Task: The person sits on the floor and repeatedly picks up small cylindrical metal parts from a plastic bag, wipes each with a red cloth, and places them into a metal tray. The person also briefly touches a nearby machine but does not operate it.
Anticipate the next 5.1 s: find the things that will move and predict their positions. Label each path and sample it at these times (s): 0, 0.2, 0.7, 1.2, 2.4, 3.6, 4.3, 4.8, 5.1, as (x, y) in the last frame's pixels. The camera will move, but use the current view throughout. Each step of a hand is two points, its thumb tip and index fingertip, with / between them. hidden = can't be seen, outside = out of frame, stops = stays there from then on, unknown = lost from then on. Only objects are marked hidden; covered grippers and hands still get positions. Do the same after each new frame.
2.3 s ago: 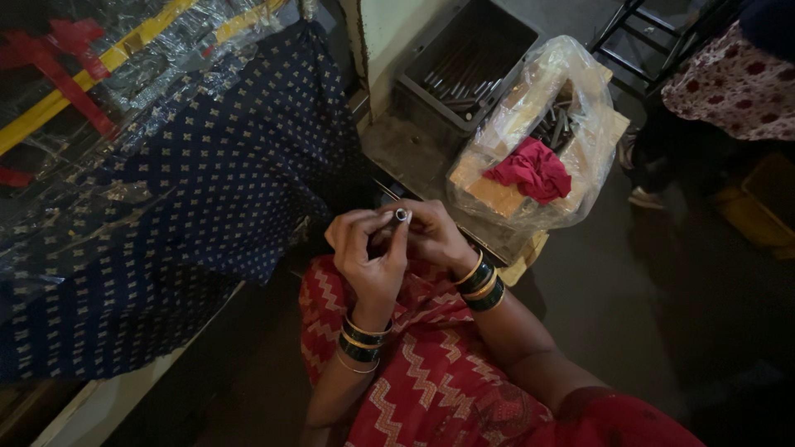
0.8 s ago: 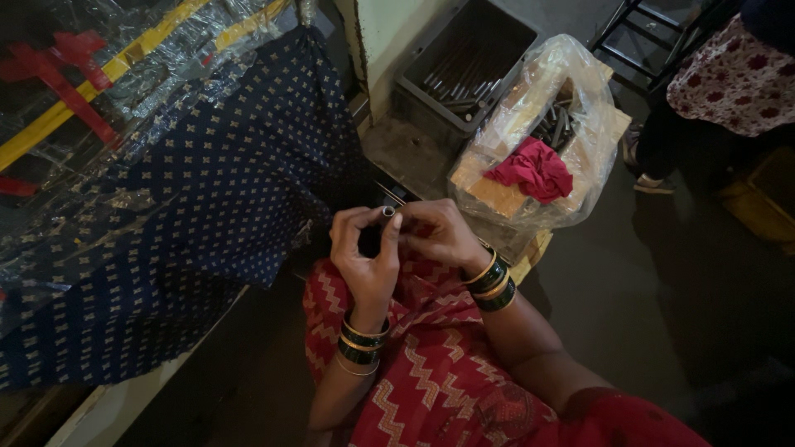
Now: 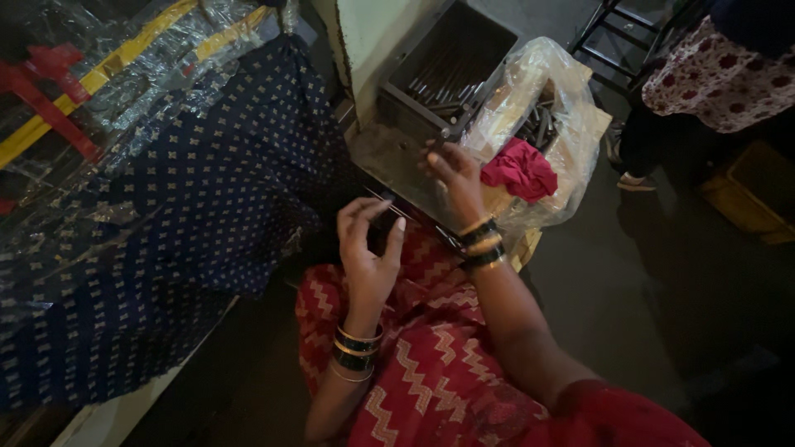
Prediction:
small metal tube: (443, 137) (440, 145) (440, 151) (417, 165) (363, 217) (354, 213) (371, 221) (381, 231) (379, 199)
left hand: (403, 220)/(389, 203) (404, 222)/(399, 210) (412, 229)/(411, 222) (405, 225)/(400, 207) (371, 224)/(355, 216) (364, 223)/(356, 209) (377, 226)/(363, 217) (385, 234)/(375, 223) (386, 223)/(362, 199)
right hand: (431, 161)/(428, 149) (436, 153)/(429, 147) (437, 162)/(435, 151) (415, 177)/(416, 162) (371, 231)/(357, 215) (371, 233)/(364, 210) (377, 222)/(360, 206) (388, 216)/(370, 204) (388, 213)/(383, 198)

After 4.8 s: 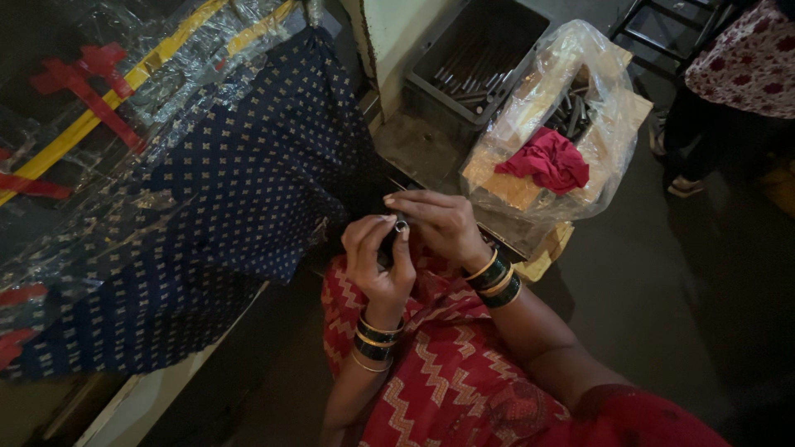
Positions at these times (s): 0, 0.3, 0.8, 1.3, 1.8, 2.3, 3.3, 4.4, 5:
small metal tube: (400, 226) (401, 194) (509, 141) (502, 153) (517, 155) (520, 159) hidden hidden outside
sliding machine door with steel handle, taped plastic and blue fabric: (130, 82) (130, 82) (130, 82) (130, 82) (130, 82) (130, 82) (164, 65) (148, 65) (143, 59)
left hand: (404, 229)/(394, 218) (405, 219)/(383, 195) (460, 226)/(454, 199) (476, 234)/(472, 209) (487, 235)/(484, 217) (487, 221)/(480, 196) outside outside outside
right hand: (409, 211)/(391, 199) (409, 208)/(405, 193) (504, 153)/(499, 150) (498, 167)/(495, 158) (508, 169)/(509, 158) (507, 168)/(513, 147) (526, 166)/(533, 162) (505, 148)/(506, 128) (522, 98)/(514, 79)

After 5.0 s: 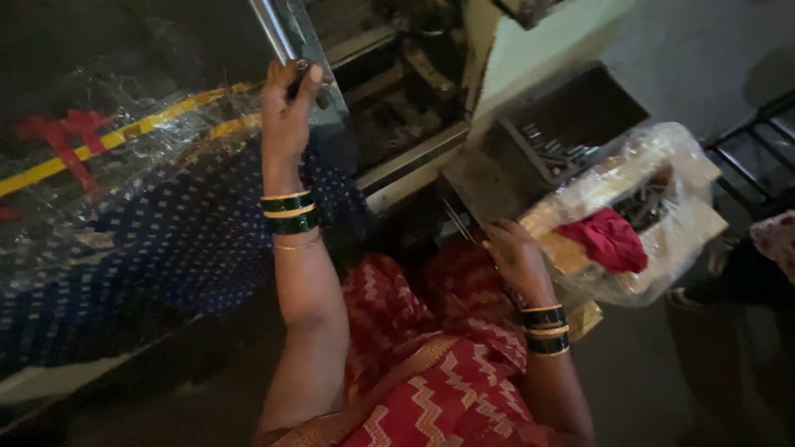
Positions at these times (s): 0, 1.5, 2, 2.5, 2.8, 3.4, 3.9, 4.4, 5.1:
small metal tube: (302, 66) (277, 69) (295, 77) (331, 70) (353, 69) (358, 109) (353, 262) (346, 320) (447, 243)
sliding machine door with steel handle, taped plastic and blue fabric: (122, 137) (106, 116) (88, 105) (37, 135) (30, 151) (52, 174) stops
left hand: (320, 69)/(323, 80) (298, 61)/(294, 70) (318, 75)/(318, 78) (344, 87)/(331, 70) (362, 86)/(352, 68) (368, 125)/(362, 106) (365, 271)/(362, 257) (352, 324)/(347, 310) (357, 332)/(354, 298)
right hand: (487, 245)/(487, 225) (477, 167)/(470, 155) (471, 113)/(472, 92) (416, 100)/(418, 69) (385, 132)/(384, 106) (403, 148)/(399, 119) (405, 192)/(406, 165) (355, 323)/(361, 287) (432, 247)/(432, 239)

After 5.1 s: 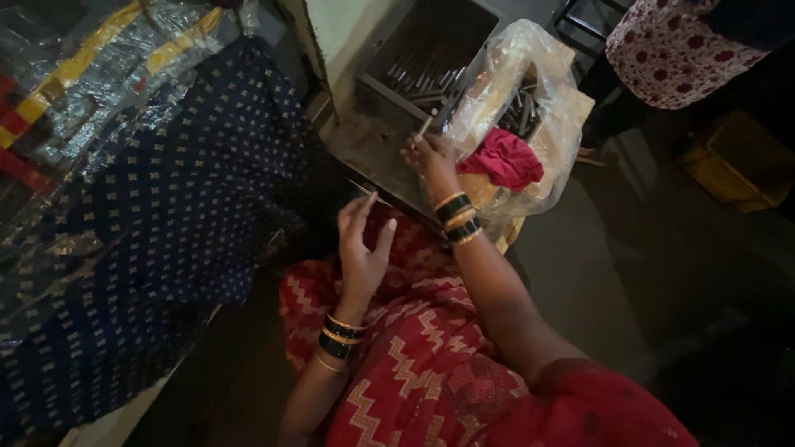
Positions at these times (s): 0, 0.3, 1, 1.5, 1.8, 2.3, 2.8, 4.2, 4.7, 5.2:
small metal tube: (425, 127) (425, 124) (394, 162) (341, 211) (325, 222) (319, 230) (390, 169) hidden hidden hidden
red cloth: (504, 159) (504, 159) (504, 159) (504, 159) (504, 159) (504, 159) (504, 159) (554, 132) (371, 221) (352, 236)
left hand: (392, 223)/(374, 194) (392, 226)/(386, 205) (378, 221)/(374, 200) (335, 229)/(334, 204) (315, 239)/(317, 216) (310, 247)/(311, 228) (364, 250)/(355, 217) (394, 250)/(397, 231) (377, 235)/(382, 221) (377, 230)/(368, 192)
right hand: (414, 135)/(409, 132) (416, 140)/(411, 133) (392, 177)/(387, 164) (355, 225)/(341, 210) (343, 239)/(325, 221) (338, 251)/(317, 231) (393, 192)/(390, 185) (622, 127)/(623, 122) (414, 199)/(410, 188) (377, 229)/(378, 185)

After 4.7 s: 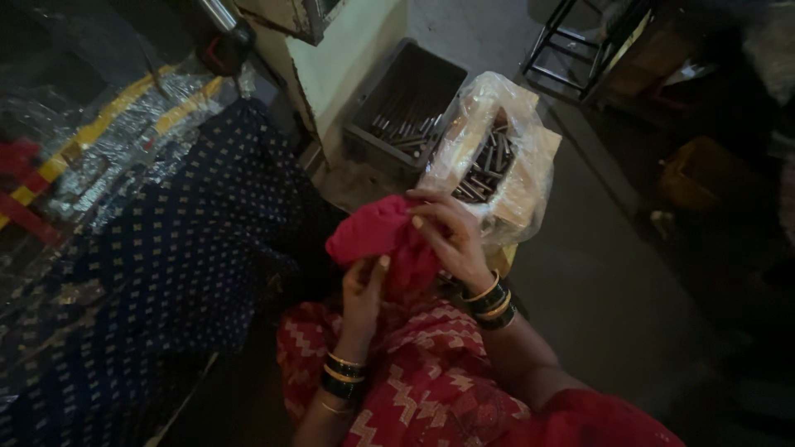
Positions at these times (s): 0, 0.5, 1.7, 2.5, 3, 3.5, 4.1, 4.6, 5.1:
red cloth: (383, 241) (366, 257) (360, 232) (358, 266) (333, 266) (352, 251) (509, 183) (477, 195) (483, 198)
left hand: (385, 258)/(387, 247) (387, 252)/(376, 219) (351, 258)/(358, 240) (312, 262)/(317, 245) (282, 260)/(301, 245) (369, 254)/(373, 240) (424, 275)/(439, 271) (432, 278)/(443, 277) (431, 275)/(442, 273)
right hand: (416, 221)/(412, 212) (383, 255)/(381, 216) (344, 260)/(330, 245) (332, 319)/(321, 293) (341, 298)/(329, 280) (375, 243)/(369, 226) (513, 169)/(533, 162) (472, 199)/(481, 184) (460, 223)/(470, 197)

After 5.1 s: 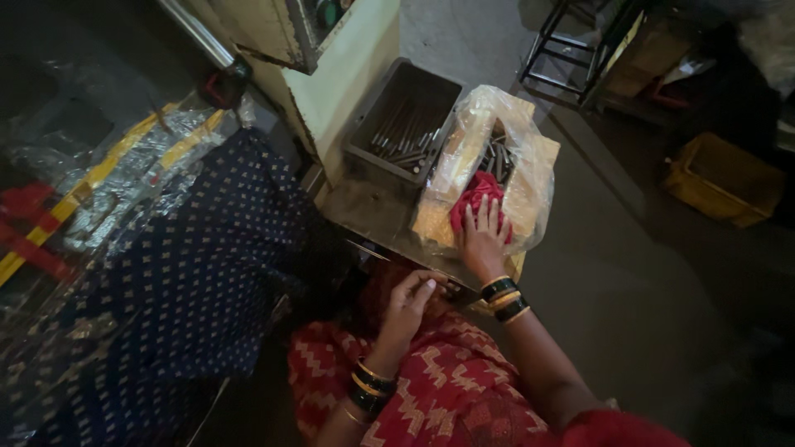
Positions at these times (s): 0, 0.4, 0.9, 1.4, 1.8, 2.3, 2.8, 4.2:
left hand: (433, 282)/(443, 279) (411, 272)/(422, 269) (403, 272)/(414, 269) (363, 271)/(371, 263) (365, 276)/(365, 262) (417, 289)/(419, 279) (424, 282)/(424, 271) (413, 283)/(415, 275)
right hand: (461, 230)/(469, 205) (440, 248)/(451, 227) (411, 268)/(401, 240) (375, 266)/(366, 242) (403, 203)/(406, 177) (428, 144)/(430, 139) (426, 136)/(427, 137) (415, 173)/(412, 171)

